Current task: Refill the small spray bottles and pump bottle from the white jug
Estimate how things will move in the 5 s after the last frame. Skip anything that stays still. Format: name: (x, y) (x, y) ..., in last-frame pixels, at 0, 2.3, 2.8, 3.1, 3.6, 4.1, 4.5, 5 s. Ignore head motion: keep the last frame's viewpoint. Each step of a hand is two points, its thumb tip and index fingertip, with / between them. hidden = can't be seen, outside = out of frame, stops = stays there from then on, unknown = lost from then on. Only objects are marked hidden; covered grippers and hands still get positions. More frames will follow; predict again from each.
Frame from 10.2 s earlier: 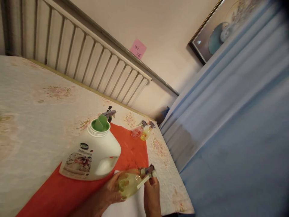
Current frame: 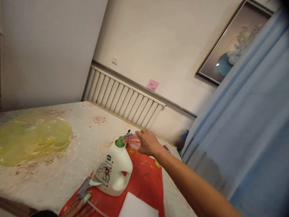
clear pink spray bottle body: (135, 141) (131, 137) (129, 139) (130, 140) (143, 171) (149, 194) (147, 202) (146, 212)
grey spray head with mint green trigger: hidden hidden hidden hidden (96, 161) (126, 160) (141, 176) (144, 177)
right hand: (140, 147)/(137, 136) (137, 141)/(131, 131) (134, 141)/(128, 131) (135, 146)/(131, 133) (142, 177)/(144, 159) (151, 207)/(152, 179) outside/(150, 183) outside/(148, 187)

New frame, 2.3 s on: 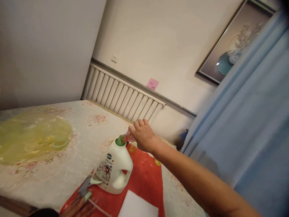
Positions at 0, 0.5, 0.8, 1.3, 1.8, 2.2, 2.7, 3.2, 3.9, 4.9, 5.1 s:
clear pink spray bottle body: (131, 136) (129, 138) (131, 139) (144, 169) (150, 192) (148, 200) (147, 210) (148, 211) stops
grey spray head with mint green trigger: hidden hidden hidden (96, 159) (126, 159) (142, 175) (145, 175) (146, 174) (150, 174) stops
right hand: (137, 140)/(132, 129) (134, 140)/(129, 129) (135, 144)/(131, 132) (142, 176)/(145, 158) (151, 204)/(152, 177) (146, 216)/(150, 181) outside/(148, 185) outside/(147, 187) outside/(146, 184) stops

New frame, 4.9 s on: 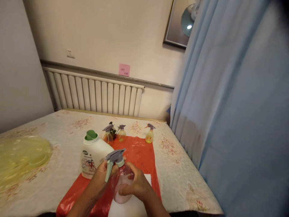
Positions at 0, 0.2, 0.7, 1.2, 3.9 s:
clear pink spray bottle body: (122, 184) (123, 184) (122, 186) (121, 186) (107, 142)
grey spray head with mint green trigger: (116, 156) (116, 156) (115, 157) (115, 158) (104, 135)
right hand: (118, 196)/(121, 164) (118, 196)/(122, 164) (118, 196)/(122, 163) (118, 197)/(121, 164) (102, 153)/(108, 142)

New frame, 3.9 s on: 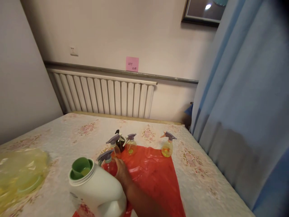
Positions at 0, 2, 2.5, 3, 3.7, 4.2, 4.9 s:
clear yellow spray bottle body: (167, 149) (168, 200) outside outside outside outside outside
grey spray head with peach trigger: (170, 136) (168, 168) outside outside outside outside outside
right hand: (106, 177)/(114, 158) (166, 205)/(167, 176) outside outside outside unknown

